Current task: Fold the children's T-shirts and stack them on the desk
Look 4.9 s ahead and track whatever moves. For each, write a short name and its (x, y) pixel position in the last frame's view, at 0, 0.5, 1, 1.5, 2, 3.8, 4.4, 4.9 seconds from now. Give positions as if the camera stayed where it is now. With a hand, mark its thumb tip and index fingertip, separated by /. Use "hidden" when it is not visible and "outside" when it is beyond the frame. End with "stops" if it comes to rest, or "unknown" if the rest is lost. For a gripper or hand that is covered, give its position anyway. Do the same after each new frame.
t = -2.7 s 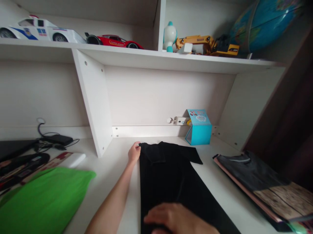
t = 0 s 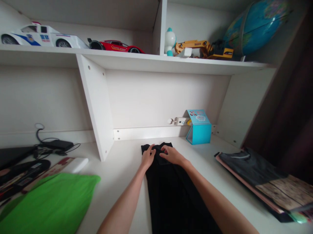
black T-shirt with white lettering: (170, 189) (171, 191) (169, 187) (165, 177) (166, 180) (186, 219) (169, 183) (178, 154)
left hand: (155, 149)/(155, 146) (158, 151)/(158, 148) (152, 154)/(155, 151) (153, 153)/(154, 150) (161, 156)/(158, 148) (172, 233)/(176, 219) (152, 161)/(151, 159) (158, 141)/(158, 137)
right hand: (162, 155)/(163, 152) (221, 233)/(210, 215) (192, 170)/(192, 176) (168, 144)/(170, 143) (170, 142)/(169, 142) (228, 219)/(213, 208) (178, 156)/(179, 155) (196, 139)/(194, 136)

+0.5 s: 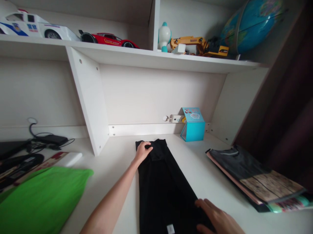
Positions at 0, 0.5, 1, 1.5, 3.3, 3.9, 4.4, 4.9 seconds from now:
black T-shirt with white lettering: (161, 185) (161, 181) (157, 170) (157, 172) (175, 222) (162, 179) (172, 151) (182, 186)
left hand: (151, 148)/(152, 145) (145, 150)/(149, 148) (146, 150)/(148, 146) (154, 152)/(151, 144) (153, 222)/(159, 210) (145, 157)/(144, 155) (150, 137)/(150, 134) (167, 183)/(172, 173)
right hand: (203, 224)/(196, 207) (181, 166)/(181, 171) (162, 141)/(164, 141) (164, 139)/(163, 139) (209, 210)/(197, 200) (171, 153)/(172, 151) (187, 136)/(186, 133) (195, 175)/(187, 172)

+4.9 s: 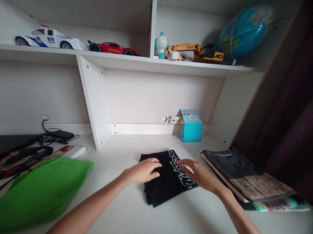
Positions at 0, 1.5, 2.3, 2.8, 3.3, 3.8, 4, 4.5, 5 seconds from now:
black T-shirt with white lettering: (166, 177) (190, 183) hidden hidden (242, 179) (245, 180) stops
green T-shirt with beer mug print: (44, 190) (44, 190) (44, 190) (28, 195) (36, 193) (57, 182) (97, 178) (154, 192) (172, 184)
left hand: (157, 177)/(163, 168) (173, 175)/(169, 157) (194, 180)/(190, 166) (84, 165)/(80, 167) (79, 168)/(81, 170) (117, 161)/(117, 163) (158, 172)/(155, 174) (162, 181)/(158, 175) (141, 148)/(137, 152)
right hand: (183, 171)/(177, 168) (205, 168)/(197, 162) unknown

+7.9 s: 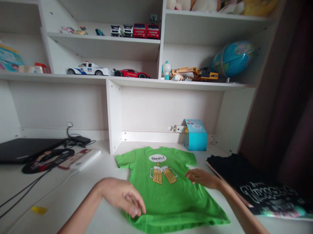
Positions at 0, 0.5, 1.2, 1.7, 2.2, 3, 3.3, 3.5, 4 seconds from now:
green T-shirt with beer mug print: (161, 185) (160, 178) (159, 181) stops
left hand: (138, 217)/(146, 213) (148, 168)/(145, 160) (146, 168)/(143, 158) (149, 166)/(145, 157) unknown
right hand: (191, 178)/(187, 178) (189, 154)/(190, 152) (175, 180)/(179, 169) (172, 162)/(176, 156) (172, 162)/(176, 156) outside/(137, 227) (142, 228)/(134, 201) (161, 221)/(151, 200) (170, 155)/(172, 155)

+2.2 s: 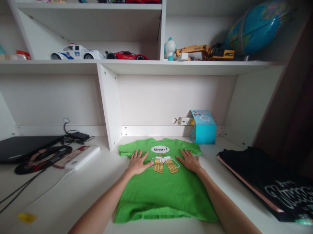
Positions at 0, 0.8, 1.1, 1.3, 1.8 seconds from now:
right hand: (178, 157)/(182, 150) outside outside/(135, 208) outside/(156, 208) (176, 150)/(178, 150)

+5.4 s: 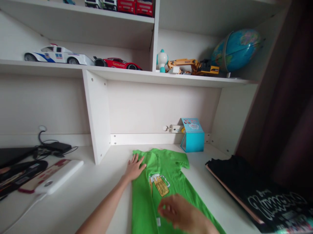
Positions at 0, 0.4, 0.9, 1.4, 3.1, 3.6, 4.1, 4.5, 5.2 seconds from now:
green T-shirt with beer mug print: (161, 189) (158, 183) (159, 185) (159, 186) (161, 185) (161, 186) (161, 184) (153, 188) (156, 194)
left hand: (145, 164)/(143, 157) (142, 162)/(139, 155) (143, 162)/(138, 155) (142, 161)/(138, 156) (157, 168)/(155, 159) (157, 170)/(154, 160) (156, 167)/(154, 160) (141, 152)/(142, 154) (143, 158)/(145, 152)
right hand: (163, 196)/(164, 204) (157, 159)/(160, 160) (159, 159)/(160, 157) (157, 160)/(159, 160) unknown

